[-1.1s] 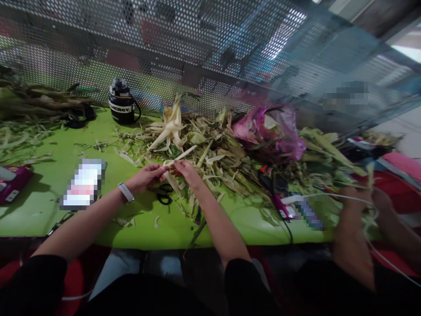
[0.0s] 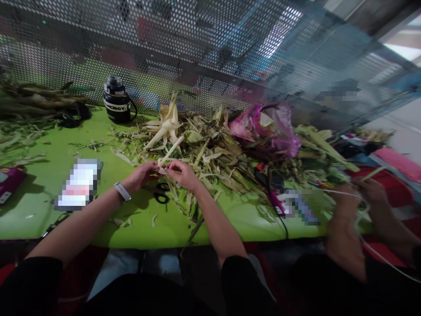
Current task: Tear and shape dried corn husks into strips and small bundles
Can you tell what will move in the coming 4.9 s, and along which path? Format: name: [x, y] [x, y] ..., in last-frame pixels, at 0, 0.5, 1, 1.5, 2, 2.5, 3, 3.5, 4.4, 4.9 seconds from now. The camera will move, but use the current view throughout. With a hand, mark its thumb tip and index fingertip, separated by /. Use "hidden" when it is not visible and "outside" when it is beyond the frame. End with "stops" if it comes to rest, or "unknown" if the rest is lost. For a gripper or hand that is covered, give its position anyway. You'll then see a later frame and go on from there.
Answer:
left hand: [158, 168]/[160, 167] [157, 173]/[160, 172] [166, 170]/[165, 174] [170, 175]/[166, 180] [169, 176]/[167, 180] [166, 171]/[164, 176] [160, 164]/[160, 167] [161, 163]/[156, 164] [167, 173]/[163, 174] [165, 170]/[165, 171]
right hand: [166, 170]/[169, 172] [166, 166]/[170, 170] [167, 167]/[172, 171] [166, 168]/[170, 171] [164, 170]/[165, 171] [174, 165]/[168, 157] [164, 176]/[166, 176] [162, 177]/[162, 178] [172, 166]/[171, 168] [173, 164]/[173, 166]

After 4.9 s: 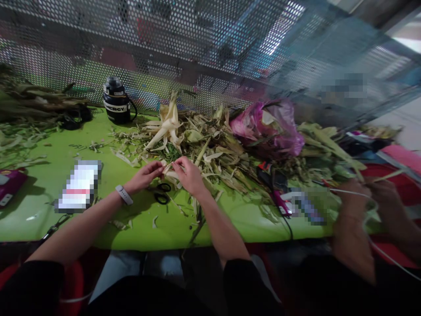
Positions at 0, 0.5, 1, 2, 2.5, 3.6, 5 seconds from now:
bundle of pale corn husk strips: [168, 169] [165, 167] [164, 167] [164, 169] [161, 169] [160, 167] [167, 179]
left hand: [165, 171]/[165, 171] [167, 174]/[163, 172] [163, 168]/[158, 171] [163, 168]/[160, 167] [161, 164]/[158, 163] [161, 165]/[158, 164] [170, 182]/[170, 180]
right hand: [173, 164]/[174, 167] [171, 165]/[172, 167] [178, 163]/[176, 159] [170, 172]/[169, 170] [167, 172]/[167, 173] [165, 173]/[164, 174] [176, 170]/[175, 171]

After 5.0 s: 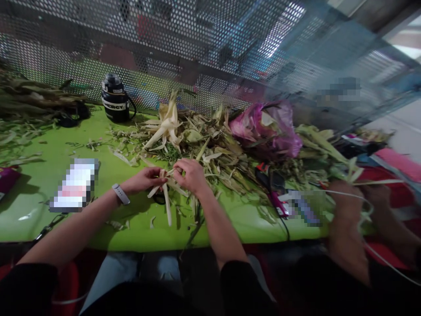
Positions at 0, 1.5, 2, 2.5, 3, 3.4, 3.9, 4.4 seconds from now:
bundle of pale corn husk strips: [165, 179] [160, 164] [161, 166] [165, 166] [165, 166] [162, 168] stops
left hand: [168, 182]/[168, 180] [158, 165]/[157, 161] [157, 163]/[156, 159] [165, 175]/[164, 168] [165, 172]/[162, 167] [162, 166]/[159, 166] stops
right hand: [175, 170]/[173, 171] [168, 171]/[165, 167] [167, 173]/[164, 170] [168, 166]/[166, 166] [167, 166]/[168, 167] [164, 171]/[166, 171] [164, 173]/[165, 170] [169, 179]/[164, 178]

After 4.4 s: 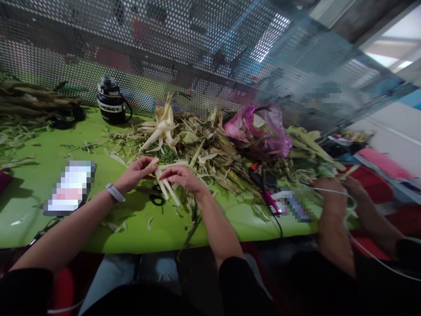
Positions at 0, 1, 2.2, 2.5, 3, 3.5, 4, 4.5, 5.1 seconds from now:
bundle of pale corn husk strips: [159, 173] [159, 170] [160, 172] [159, 174] [159, 176] [160, 178] [160, 179] [166, 183] [160, 171]
left hand: [158, 167]/[156, 166] [160, 168]/[160, 167] [162, 173]/[163, 169] [163, 176]/[162, 174] [164, 178]/[160, 178] [164, 182]/[158, 179] [164, 181]/[160, 181] [170, 190]/[164, 196] [160, 171]/[165, 171]
right hand: [166, 180]/[161, 179] [164, 168]/[165, 173] [163, 173]/[164, 175] [163, 174]/[163, 177] [163, 175]/[164, 175] [161, 175]/[164, 175] [160, 175]/[165, 170] [159, 173]/[162, 173] [174, 162]/[175, 170]

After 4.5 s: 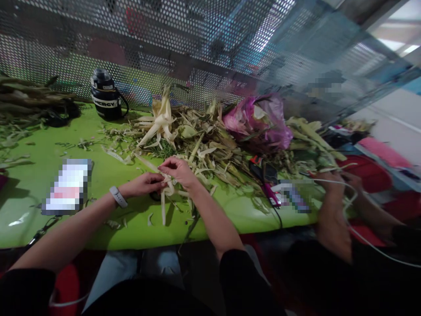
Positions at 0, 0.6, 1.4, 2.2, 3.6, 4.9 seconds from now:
bundle of pale corn husk strips: [164, 179] [158, 167] [158, 172] [165, 177] [154, 158] [157, 164]
left hand: [168, 186]/[163, 192] [158, 167]/[163, 167] [162, 170]/[158, 179] [171, 186]/[163, 195] [155, 162]/[157, 159] [160, 167]/[159, 168]
right hand: [157, 169]/[160, 169] [172, 158]/[173, 166] [170, 162]/[173, 166] [160, 166]/[163, 168] [152, 179]/[155, 180] [164, 166]/[165, 153]

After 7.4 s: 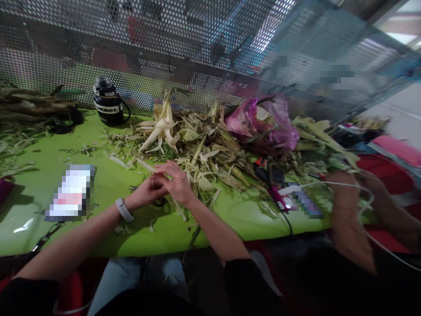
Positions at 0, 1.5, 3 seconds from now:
bundle of pale corn husk strips: [162, 176] [152, 165] [164, 174]
left hand: [173, 191]/[168, 193] [157, 164]/[157, 169] [165, 175]/[165, 180]
right hand: [155, 174]/[153, 172] [158, 176]/[165, 184] [167, 160]/[166, 165]

